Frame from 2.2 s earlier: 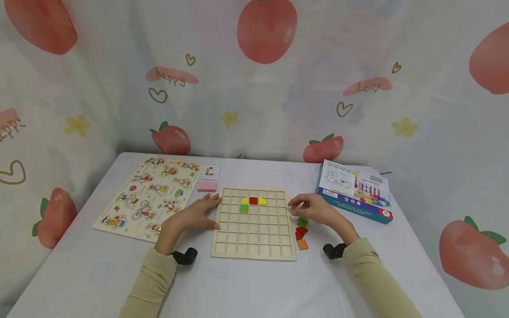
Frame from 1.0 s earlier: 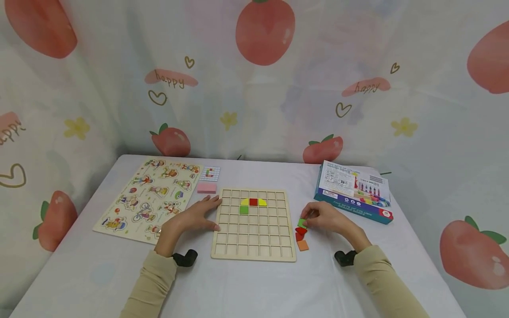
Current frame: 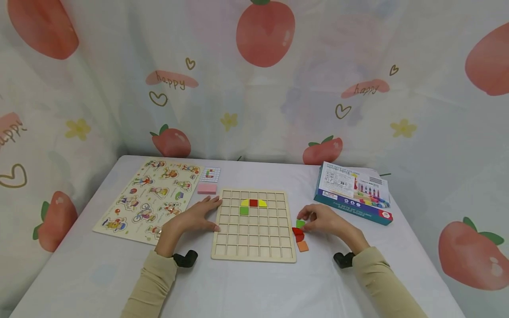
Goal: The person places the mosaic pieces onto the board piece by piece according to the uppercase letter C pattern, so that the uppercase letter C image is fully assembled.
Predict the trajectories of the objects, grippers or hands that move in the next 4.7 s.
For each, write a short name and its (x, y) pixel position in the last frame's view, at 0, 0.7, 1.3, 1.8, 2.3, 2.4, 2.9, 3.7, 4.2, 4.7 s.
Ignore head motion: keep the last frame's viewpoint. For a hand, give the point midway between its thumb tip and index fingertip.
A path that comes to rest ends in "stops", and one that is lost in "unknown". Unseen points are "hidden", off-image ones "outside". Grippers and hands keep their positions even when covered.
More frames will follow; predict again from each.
green square mosaic piece: (301, 223) (297, 217) (280, 213) (266, 214) (254, 217) (252, 217) (245, 219) stops
right hand: (308, 223) (303, 215) (289, 211) (276, 214) (263, 216) (261, 217) (254, 218) (254, 220) (260, 216) (277, 218)

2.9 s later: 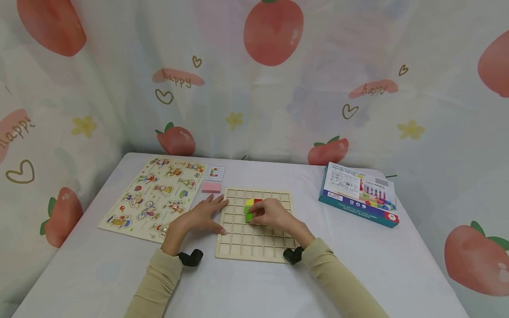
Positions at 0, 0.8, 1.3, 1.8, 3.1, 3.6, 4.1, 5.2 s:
red quarter-circle mosaic piece: hidden hidden hidden hidden (301, 230) (302, 230) (300, 230) (269, 228)
right hand: (258, 218) (258, 220) (265, 216) (281, 219) (308, 229) (307, 231) (306, 227) (278, 226)

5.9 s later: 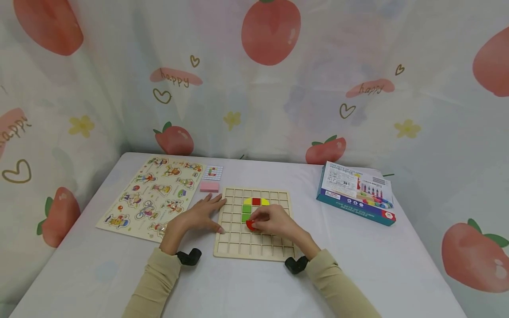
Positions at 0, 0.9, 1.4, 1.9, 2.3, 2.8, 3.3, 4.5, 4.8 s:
right hand: (260, 223) (258, 225) (253, 227) (254, 226) (265, 224) (291, 227) (309, 239) (310, 247) (306, 242)

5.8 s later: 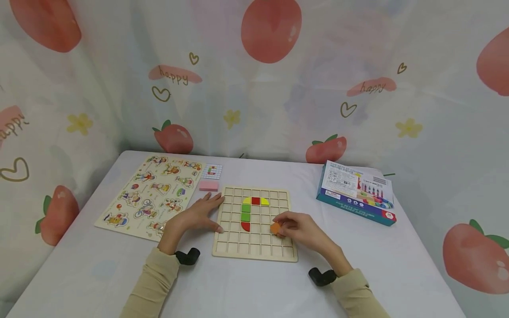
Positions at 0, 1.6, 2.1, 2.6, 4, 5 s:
orange square mosaic piece: (276, 229) (255, 227) stops
red quarter-circle mosaic piece: (302, 235) (302, 235) hidden hidden (302, 234) (286, 229)
right hand: (284, 226) (265, 228) (268, 228) (286, 226) (307, 234) (293, 227)

